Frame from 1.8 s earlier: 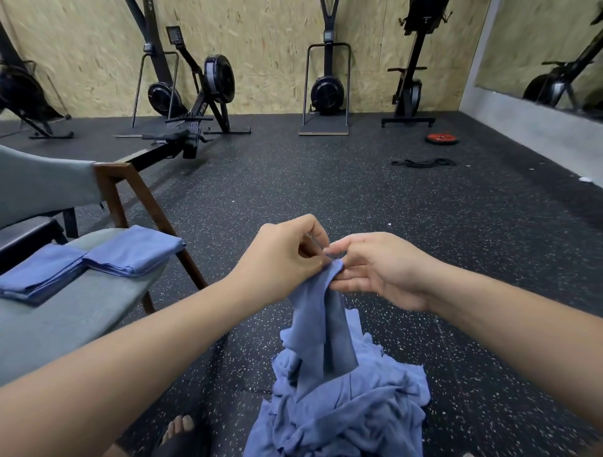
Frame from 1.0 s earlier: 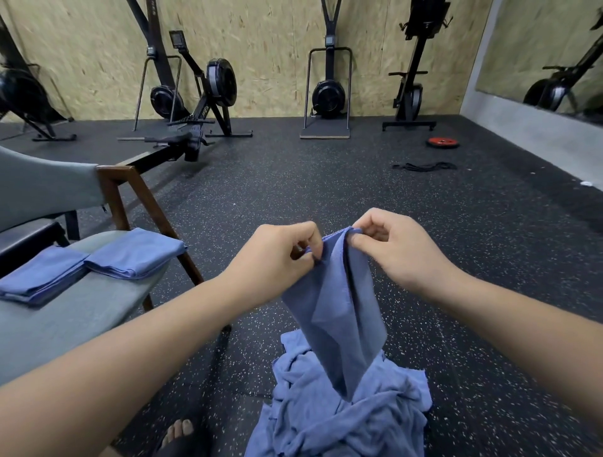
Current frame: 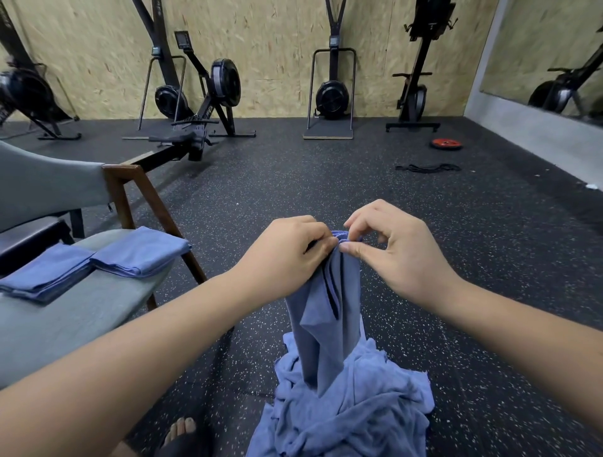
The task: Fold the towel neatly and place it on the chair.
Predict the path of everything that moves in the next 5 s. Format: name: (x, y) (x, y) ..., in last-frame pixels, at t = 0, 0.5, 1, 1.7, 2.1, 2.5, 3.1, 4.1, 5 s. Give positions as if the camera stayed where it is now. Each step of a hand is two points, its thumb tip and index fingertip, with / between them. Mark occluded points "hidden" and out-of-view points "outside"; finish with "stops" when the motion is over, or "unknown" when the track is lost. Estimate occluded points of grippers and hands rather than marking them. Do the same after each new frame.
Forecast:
blue towel: (327, 311) (330, 310) (329, 310) (334, 282) (331, 290) (326, 295) (335, 330) (358, 232) (336, 276)
left hand: (333, 239)/(327, 249) (332, 244)/(320, 256) (345, 259)/(332, 250) (310, 240)/(298, 248) (311, 233)/(283, 242) (317, 244)/(290, 227) (348, 288)/(331, 255) (271, 242)/(267, 246) (289, 222)/(271, 243)
right hand: (346, 248)/(357, 245) (344, 252)/(345, 248) (347, 246)/(351, 246) (370, 227)/(373, 229) (370, 228)/(376, 225) (376, 239)/(360, 224) (334, 264)/(336, 265) (427, 180)/(434, 194) (381, 220)/(395, 237)

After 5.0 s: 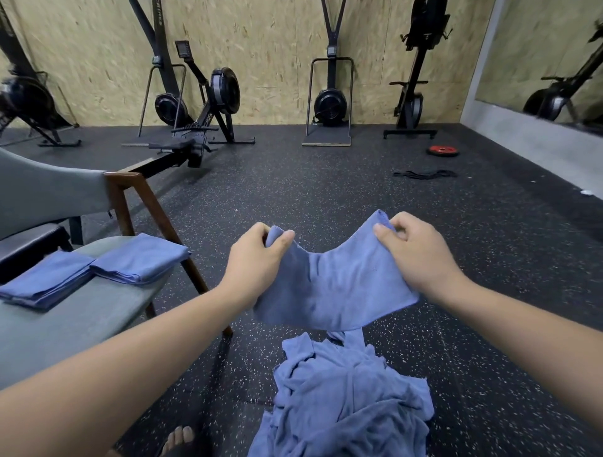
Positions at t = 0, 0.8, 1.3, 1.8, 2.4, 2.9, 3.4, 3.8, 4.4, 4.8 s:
blue towel: (334, 283) (314, 288) (309, 285) (314, 292) (142, 323) (85, 310) (86, 308) (72, 311) stops
left hand: (289, 230)/(270, 250) (319, 257)/(320, 247) (300, 247)/(303, 241) (286, 288)/(286, 258) (126, 284)/(116, 281) (15, 315)/outside (34, 308)/(42, 300) (181, 320)/(183, 319) outside outside
right hand: (379, 227)/(393, 244) (343, 258)/(328, 253) (348, 295)/(345, 275) (304, 263)/(302, 235) (176, 298)/(165, 280) (80, 275)/(82, 261) (118, 272)/(115, 264) (232, 344)/(229, 340) outside outside

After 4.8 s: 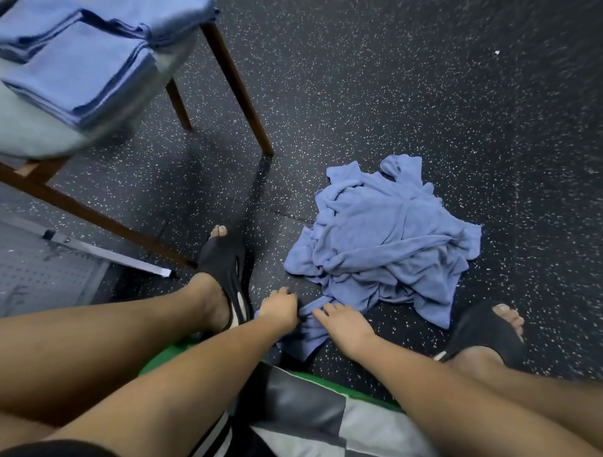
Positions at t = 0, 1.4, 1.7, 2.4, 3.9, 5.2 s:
left hand: (296, 315)/(292, 303) outside outside outside outside outside
right hand: (345, 348)/(331, 329) outside outside outside outside outside

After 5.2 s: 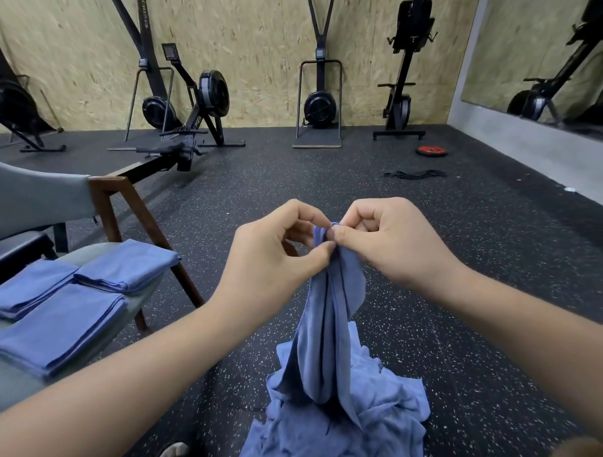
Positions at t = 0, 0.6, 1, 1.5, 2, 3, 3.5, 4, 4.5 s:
blue towel with logo: (326, 325) (319, 293) (339, 296) (331, 323) (367, 299) (353, 271) (330, 313) (330, 294) (334, 275)
left hand: (330, 248)/(325, 233) (279, 216)/(282, 212) (288, 210)/(286, 206) (320, 237)/(313, 222) (335, 265)/(326, 252) (292, 288)/(293, 278) (312, 269)/(312, 265) (311, 282)/(303, 266) (287, 278)/(290, 258)
right hand: (332, 231)/(347, 245) (362, 213)/(384, 224) (375, 203)/(373, 178) (329, 247)/(332, 245) (363, 205)/(369, 210) (405, 168)/(407, 174) (321, 283)/(325, 266) (353, 240)/(352, 243) (373, 212)/(373, 215)

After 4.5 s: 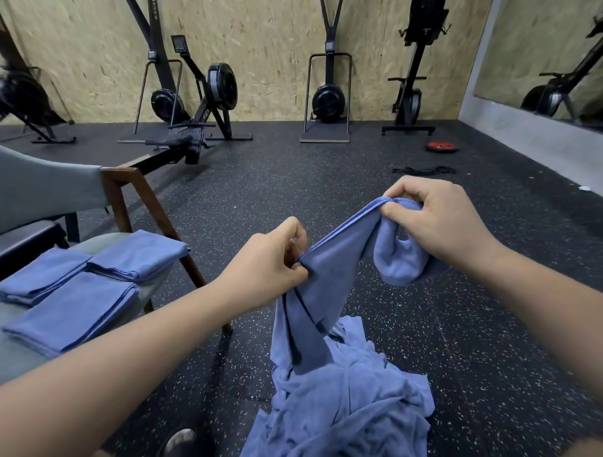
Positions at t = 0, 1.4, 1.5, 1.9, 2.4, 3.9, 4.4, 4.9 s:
blue towel with logo: (344, 269) (352, 256) (352, 254) (348, 244) (342, 310) (331, 328) (336, 322) (321, 317)
left hand: (297, 270)/(300, 251) (278, 278)/(288, 260) (274, 275)/(277, 264) (253, 257)/(248, 236) (282, 269)/(269, 263) (323, 274)/(314, 258) (306, 264)/(304, 247) (322, 267)/(314, 248)
right hand: (386, 205)/(385, 209) (413, 211)/(414, 215) (412, 211)/(412, 216) (416, 211)/(416, 217) (379, 240)/(385, 236) (318, 256)/(320, 246) (339, 263)/(329, 247) (334, 266)/(322, 247)

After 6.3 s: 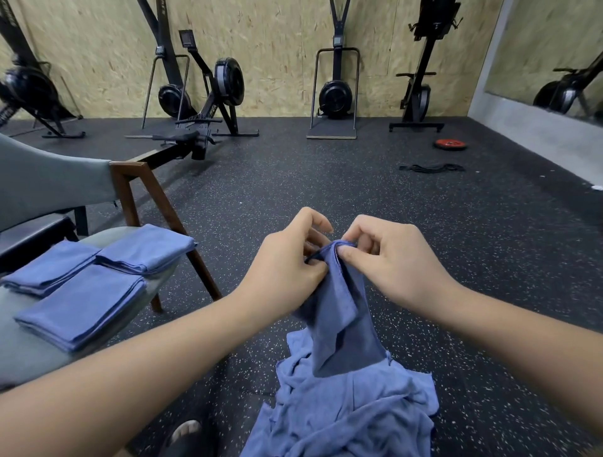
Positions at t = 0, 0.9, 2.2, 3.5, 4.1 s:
blue towel with logo: (339, 316) (339, 310) (315, 327) (345, 232) (337, 249)
left hand: (318, 260)/(328, 235) (313, 250)/(301, 258) (328, 265)/(322, 235) (261, 203)/(261, 216) (262, 210)/(253, 237)
right hand: (344, 252)/(354, 256) (355, 244)/(356, 245) (324, 279)/(329, 265) (428, 180)/(434, 187) (410, 195)/(415, 204)

